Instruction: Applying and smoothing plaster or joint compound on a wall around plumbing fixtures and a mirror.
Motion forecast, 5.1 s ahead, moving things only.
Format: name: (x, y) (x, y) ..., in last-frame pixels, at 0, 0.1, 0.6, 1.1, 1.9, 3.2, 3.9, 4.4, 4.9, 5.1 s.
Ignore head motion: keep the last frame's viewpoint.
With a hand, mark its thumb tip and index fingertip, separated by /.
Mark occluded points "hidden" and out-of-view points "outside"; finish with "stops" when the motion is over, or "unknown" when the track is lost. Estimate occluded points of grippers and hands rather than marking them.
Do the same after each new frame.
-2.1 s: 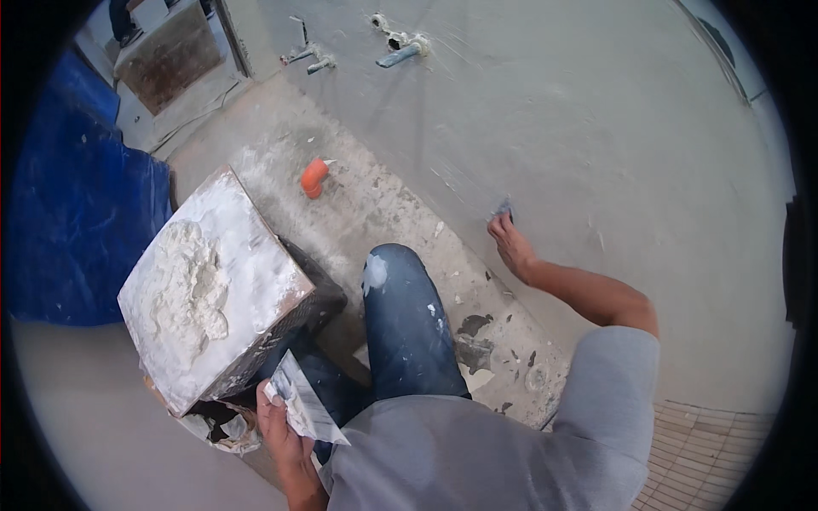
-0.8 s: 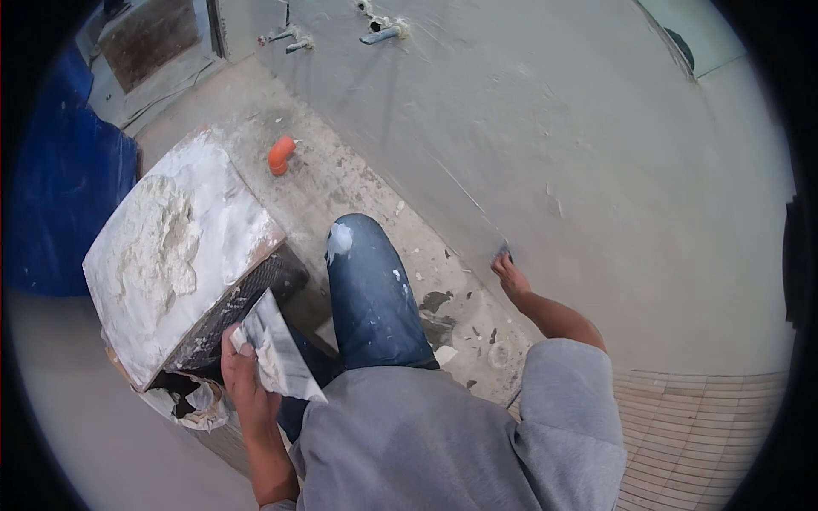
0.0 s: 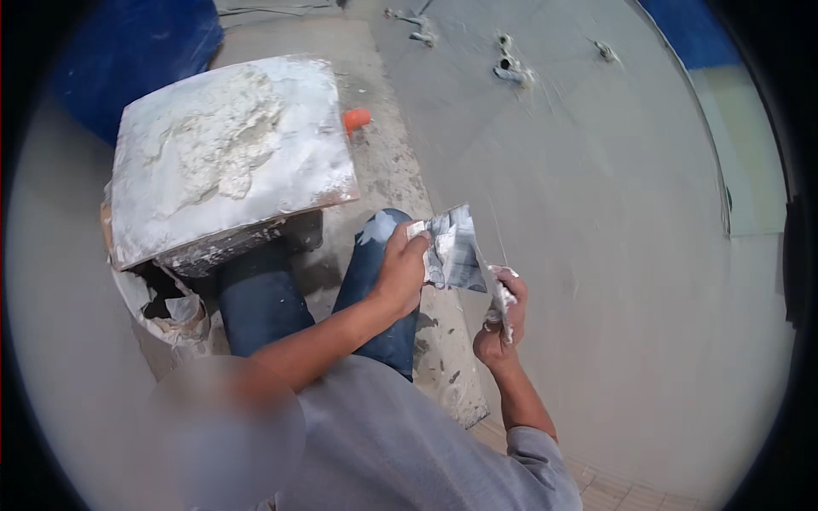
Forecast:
wide metal putty scraper: (447, 250) (423, 225) (330, 184) (302, 175) (325, 91) (249, 324) (274, 299) (303, 273) (306, 288) (307, 293)
wide metal putty scraper: (500, 301) (470, 264) (413, 201) (353, 129) (349, 119) (524, 188) (499, 180) (532, 306) (513, 204) (487, 132)
left hand: (424, 237)/(431, 227) (399, 213)/(407, 196) (292, 157)/(312, 133) (268, 124)/(291, 104) (347, 21)/(336, 21) (224, 310)/(234, 290) (255, 282)/(266, 266) (285, 253)/(300, 241) (288, 263)/(304, 255) (293, 269)/(306, 259)
right hand: (493, 308)/(496, 284) (469, 287)/(465, 275) (472, 227)/(410, 229) (433, 145)/(357, 126) (357, 112)/(348, 87) (509, 207)/(513, 195) (491, 206)/(496, 194) (532, 330)/(533, 314) (510, 221)/(508, 208) (480, 147)/(483, 137)

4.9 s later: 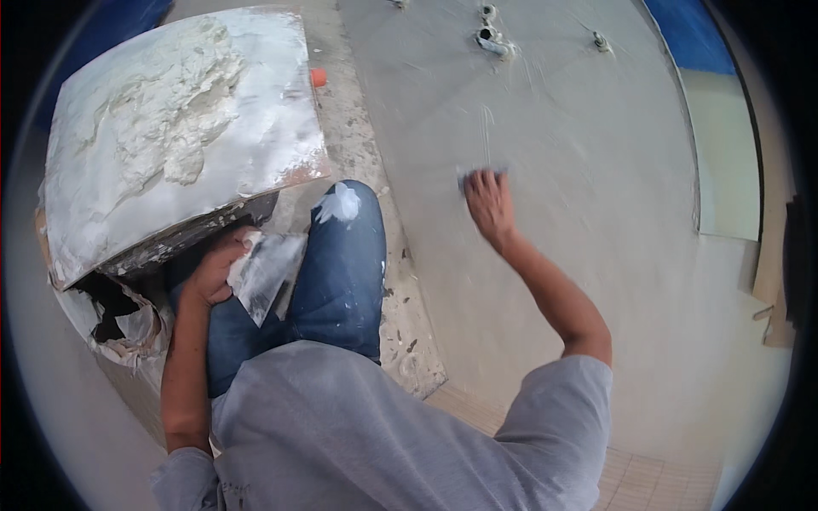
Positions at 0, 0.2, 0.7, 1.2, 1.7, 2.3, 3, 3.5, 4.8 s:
wide metal putty scraper: (482, 179) (459, 103) (461, 209) (498, 285) (466, 108) (487, 262) (481, 102) (487, 214) (495, 153)
left hand: (245, 245)/(262, 235) (250, 251)/(264, 238) (260, 248)/(275, 236) (259, 251)/(272, 239) (259, 246)/(274, 234) stops
right hand: (478, 196)/(476, 182) (450, 118)/(453, 108) (458, 232)/(458, 220) (486, 313)/(487, 301) (464, 122)/(464, 111) (489, 281)/(486, 269) (481, 113)/(481, 102) (491, 226)/(488, 216) (498, 167)/(494, 155)

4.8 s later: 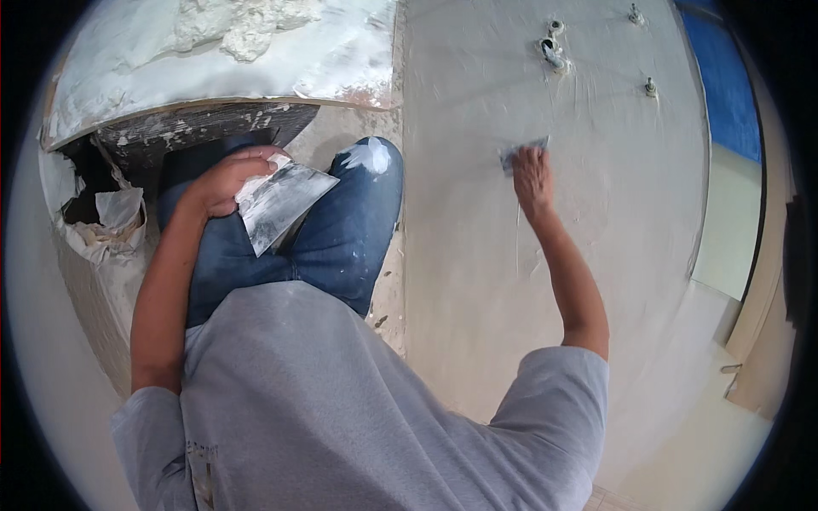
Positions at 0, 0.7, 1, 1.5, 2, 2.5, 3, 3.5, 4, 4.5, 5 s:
wide metal putty scraper: (281, 201) (282, 207) (283, 201) (284, 205) (286, 211) (284, 201) (283, 206) (280, 209) (280, 230) (222, 89) (161, 99)
wide metal putty scraper: (523, 155) (532, 253) (519, 107) (498, 186) (513, 301) (541, 98) (525, 226) (542, 260) (517, 104) (300, 260) (293, 170)
left hand: (271, 168)/(289, 158) (274, 175)/(294, 168) (275, 170)/(296, 163) (275, 175)/(295, 166) (279, 177)/(300, 170) (275, 170)/(296, 164) (275, 172)/(295, 166) (271, 178)/(292, 172) (273, 198)/(288, 187) (177, 131)/(200, 105) (135, 157)/(144, 104)
right hand: (522, 168)/(521, 156) (532, 265)/(532, 252) (518, 119)/(519, 107) (496, 200)/(494, 189) (512, 315)/(513, 299) (543, 106)/(543, 99) (527, 240)/(525, 222) (551, 274)/(550, 258) (508, 135)/(506, 124) (322, 256)/(313, 250) (330, 183)/(310, 156)

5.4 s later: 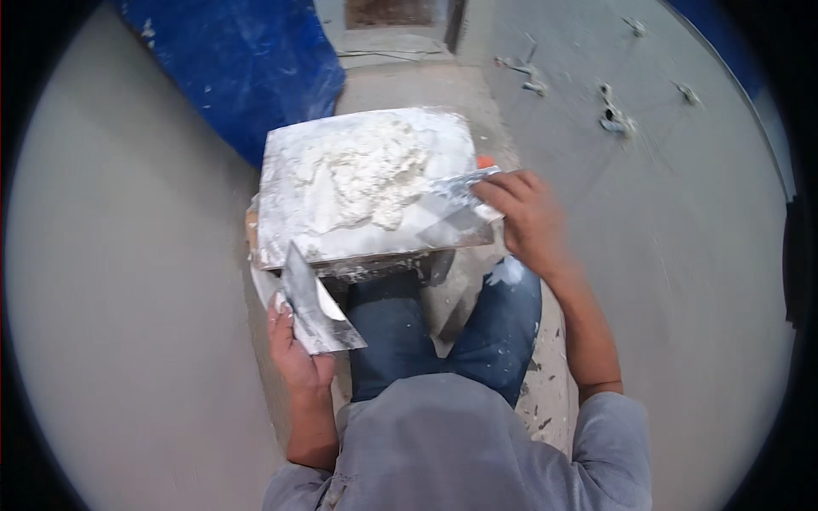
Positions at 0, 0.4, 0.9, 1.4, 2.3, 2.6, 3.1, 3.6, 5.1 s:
wide metal putty scraper: (316, 307) (320, 317) (334, 307) (355, 252) (363, 191) (370, 189) (361, 167) (384, 140) (455, 308)
wide metal putty scraper: (463, 194) (422, 217) (415, 201) (427, 168) (431, 179) (479, 126) (485, 157) (455, 194) (655, 160)
left hand: (286, 309)/(287, 282) (288, 318)/(290, 292) (306, 307)/(309, 285) (330, 257)/(328, 237) (337, 200)/(334, 178) (342, 205)/(336, 181) (323, 171)/(327, 146) (345, 176)/(332, 146) (434, 298)/(442, 285)
right hand: (500, 213)/(475, 191) (451, 230)/(422, 224) (451, 200)/(414, 203) (458, 180)/(433, 168) (460, 188)/(428, 168) (489, 168)/(476, 153) (503, 190)/(488, 163) (488, 211)/(466, 186) (664, 182)/(658, 166)

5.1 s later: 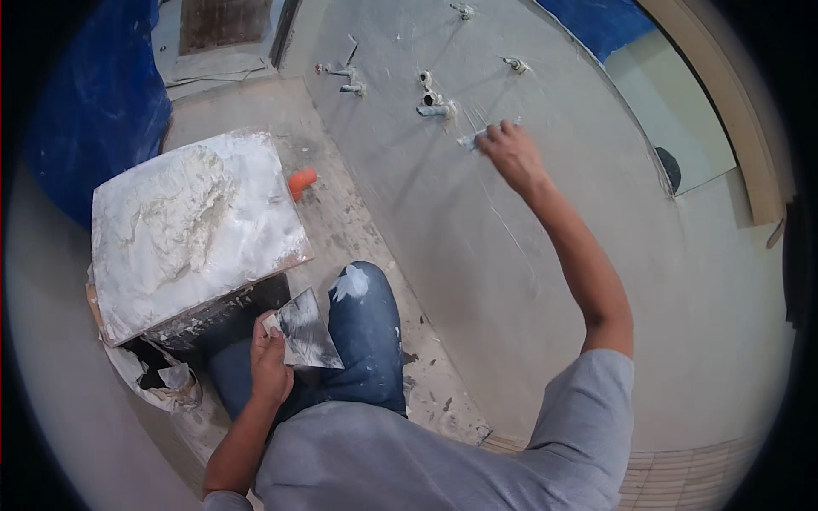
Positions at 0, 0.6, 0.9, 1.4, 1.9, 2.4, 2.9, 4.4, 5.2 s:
wide metal putty scraper: (302, 332) (308, 324) (310, 324) (319, 309) (312, 313) (315, 314) stops
wide metal putty scraper: (483, 135) (488, 134) (506, 164) (581, 286) (508, 182) (495, 163) (493, 139) (584, 344) (501, 133)
left hand: (277, 328)/(282, 313) (284, 315)/(289, 302) (291, 313)/(298, 300) (301, 298)/(310, 285) (296, 300)/(305, 290) (299, 301)/(307, 293) (303, 296)/(309, 285) stops
right hand: (495, 154)/(487, 141) (484, 158)/(486, 143) (504, 186)/(505, 168) (582, 310)/(576, 287) (509, 203)/(501, 185) (494, 175)/(491, 162) (494, 158)/(491, 145) (584, 359)/(577, 342) (513, 147)/(501, 138)

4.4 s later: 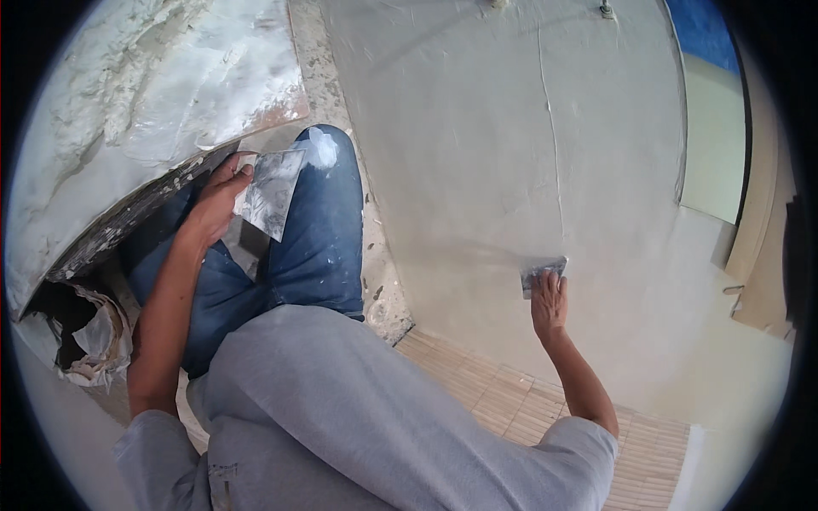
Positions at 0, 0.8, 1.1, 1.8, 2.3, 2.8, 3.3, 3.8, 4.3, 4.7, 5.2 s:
wide metal putty scraper: (270, 190) (268, 185) (270, 188) (274, 189) (276, 190) (271, 187) (264, 197) (359, 198) (407, 137) (337, 146) (333, 167)
wide metal putty scraper: (543, 276) (551, 50) (570, 180) (600, 55) (604, 106) (590, 46) (580, 233) (578, 232) (465, 207) (506, 102) (436, 196)
left hand: (248, 167)/(258, 155) (251, 164)/(256, 150) (253, 165)/(264, 152) (256, 167)/(259, 154) (257, 170)/(263, 154) (256, 166)/(263, 151) (249, 174)/(258, 161) (334, 178)/(341, 162) (372, 121)/(374, 100) (256, 117)/(276, 74) (261, 114)/(300, 62)
right hand: (540, 290)/(537, 271) (557, 68)/(547, 54) (573, 205)/(565, 179) (605, 75)/(594, 49) (614, 115)/(613, 100) (591, 59)/(586, 42) (579, 255)/(575, 230) (562, 252)/(569, 235) (458, 218)/(474, 209) (514, 133)/(520, 104) (461, 191)/(436, 170)

